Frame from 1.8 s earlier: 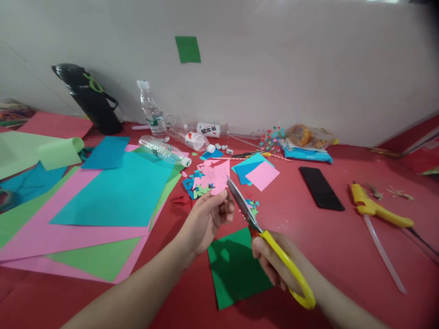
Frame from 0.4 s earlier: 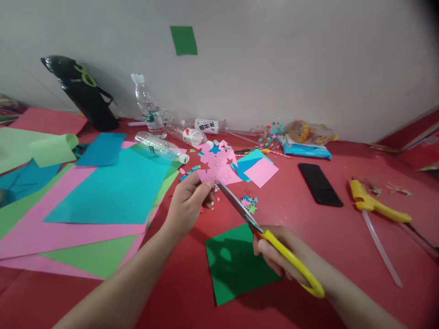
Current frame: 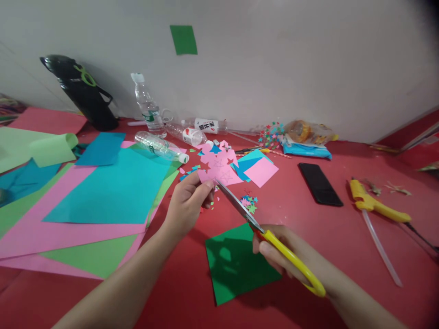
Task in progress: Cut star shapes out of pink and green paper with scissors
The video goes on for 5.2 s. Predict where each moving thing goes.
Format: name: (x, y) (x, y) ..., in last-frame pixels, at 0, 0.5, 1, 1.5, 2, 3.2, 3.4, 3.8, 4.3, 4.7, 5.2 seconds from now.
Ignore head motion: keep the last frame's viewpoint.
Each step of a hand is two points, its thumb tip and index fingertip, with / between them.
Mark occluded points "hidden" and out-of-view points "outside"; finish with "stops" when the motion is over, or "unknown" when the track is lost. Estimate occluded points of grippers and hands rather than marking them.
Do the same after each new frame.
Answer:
pink paper with star cutouts: (219, 164) (221, 166) (224, 168) (223, 168) (223, 168) (221, 168) (221, 168) (219, 166) (212, 168) (210, 168) (214, 169)
left hand: (211, 181)/(212, 191) (212, 183)/(213, 191) (214, 182)/(214, 190) (214, 181)/(213, 191) (213, 182)/(213, 191) (212, 184)/(212, 192) (212, 183)/(212, 193) (212, 183)/(215, 192) (216, 184)/(216, 193) (218, 184)/(216, 191) (219, 186)/(218, 197)
right hand: (257, 242)/(266, 257) (257, 244)/(266, 259) (255, 237)/(271, 255) (252, 239)/(271, 256) (250, 238)/(265, 256) (258, 238)/(270, 259) (255, 242)/(267, 259) (254, 237)/(260, 255) (243, 236)/(249, 259) stops

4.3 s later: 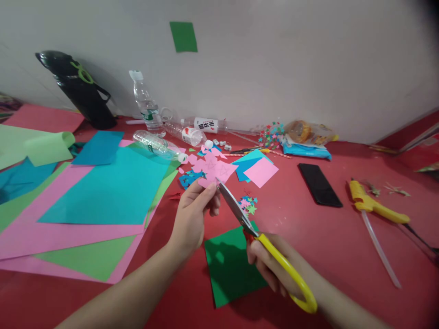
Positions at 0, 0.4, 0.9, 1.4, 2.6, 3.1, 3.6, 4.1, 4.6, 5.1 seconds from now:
pink paper with star cutouts: (212, 168) (210, 169) (214, 169) (214, 169) (221, 168) (225, 171) (225, 175) (228, 171) (228, 178) (228, 179)
left hand: (215, 185)/(216, 194) (218, 185)/(216, 192) (219, 187)/(217, 198) (218, 185)/(217, 197) (213, 180)/(211, 191) (211, 180)/(208, 187) (212, 182)/(208, 187) (213, 178)/(210, 188) (209, 179)/(208, 186) (208, 180)/(208, 185)
right hand: (243, 238)/(249, 261) (240, 240)/(248, 261) (240, 237)/(249, 259) (241, 240)/(254, 258) (245, 237)/(256, 254) (251, 241)/(269, 257) (250, 237)/(264, 253) (248, 240)/(258, 255) (246, 242)/(262, 258) (246, 239)/(262, 257)

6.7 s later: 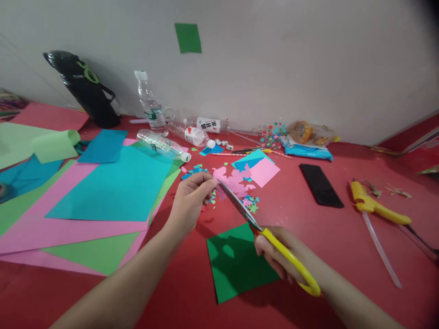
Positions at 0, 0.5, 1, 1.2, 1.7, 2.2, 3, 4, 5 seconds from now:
pink paper with star cutouts: (234, 181) (234, 181) (234, 182) (233, 180) (230, 170) (229, 170) (232, 171) (240, 170) (228, 185)
right hand: (251, 235)/(260, 253) (250, 235)/(263, 254) (250, 236)/(261, 254) (252, 234)/(259, 252) (250, 234)/(253, 254) (244, 235)/(251, 256) (242, 234)/(250, 255) (248, 234)/(254, 251) (242, 236)/(256, 251)

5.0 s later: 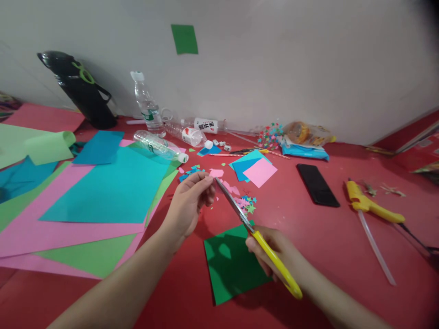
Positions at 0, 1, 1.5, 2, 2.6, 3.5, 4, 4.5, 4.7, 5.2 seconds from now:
right hand: (238, 237)/(253, 251) (249, 241)/(268, 258) (253, 239)/(270, 259) (251, 237)/(267, 258) (248, 237)/(264, 255) (250, 237)/(264, 256) (250, 236)/(262, 255) (249, 239)/(266, 257) stops

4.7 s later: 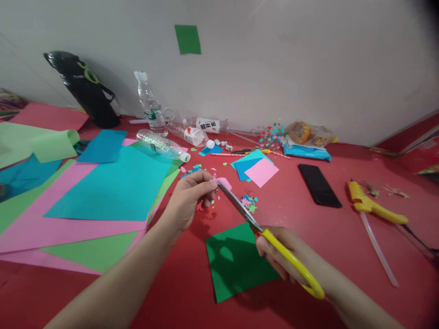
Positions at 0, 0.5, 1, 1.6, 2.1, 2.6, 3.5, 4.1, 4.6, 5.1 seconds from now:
yellow-handled scissors: (264, 233) (264, 232) (263, 234) (262, 234) (262, 235) (261, 233) (298, 190) (298, 185) (285, 196) (285, 193)
pink paper with star cutouts: (224, 184) (225, 183) (225, 182) (234, 186) (234, 188) (235, 191) (273, 186) (277, 183) (262, 195) (258, 201)
small pink paper star: hidden hidden hidden hidden hidden (221, 183) (239, 197) hidden hidden hidden
left hand: (218, 182)/(212, 188) (219, 181)/(213, 189) (218, 180)/(214, 184) (220, 182)/(218, 185) (222, 182)/(217, 186) (223, 185)/(218, 188) (241, 198)/(239, 203) (250, 199)/(248, 194) (267, 200)/(255, 197) (261, 202)/(250, 193)
right hand: (252, 237)/(267, 255) (250, 235)/(268, 254) (251, 237)/(258, 255) (250, 237)/(256, 255) (250, 242)/(257, 257) (247, 236)/(258, 254) (276, 194)/(283, 207) (281, 191)/(284, 201) (269, 203)/(274, 211) (266, 197)/(272, 206)

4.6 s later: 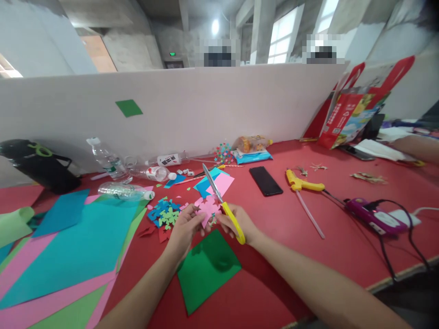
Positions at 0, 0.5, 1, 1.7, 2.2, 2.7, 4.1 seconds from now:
yellow-handled scissors: (224, 204) (226, 201) (225, 192) (223, 207) (225, 208) (227, 209) (225, 226)
pink paper with star cutouts: (208, 209) (208, 215) (198, 206) (194, 210) (196, 211) (204, 216) (172, 202)
left hand: (210, 213)/(205, 213) (208, 216)/(202, 211) (199, 207)/(192, 210) (194, 211)/(188, 214) (195, 209)/(189, 213) (205, 216)/(201, 218) (177, 204)/(170, 207)
right hand: (211, 214)/(222, 219) (212, 210)/(222, 215) (215, 202)/(228, 207) (219, 213)/(228, 215) (220, 214)/(230, 218) (216, 216)/(228, 223) (215, 238)/(235, 238)

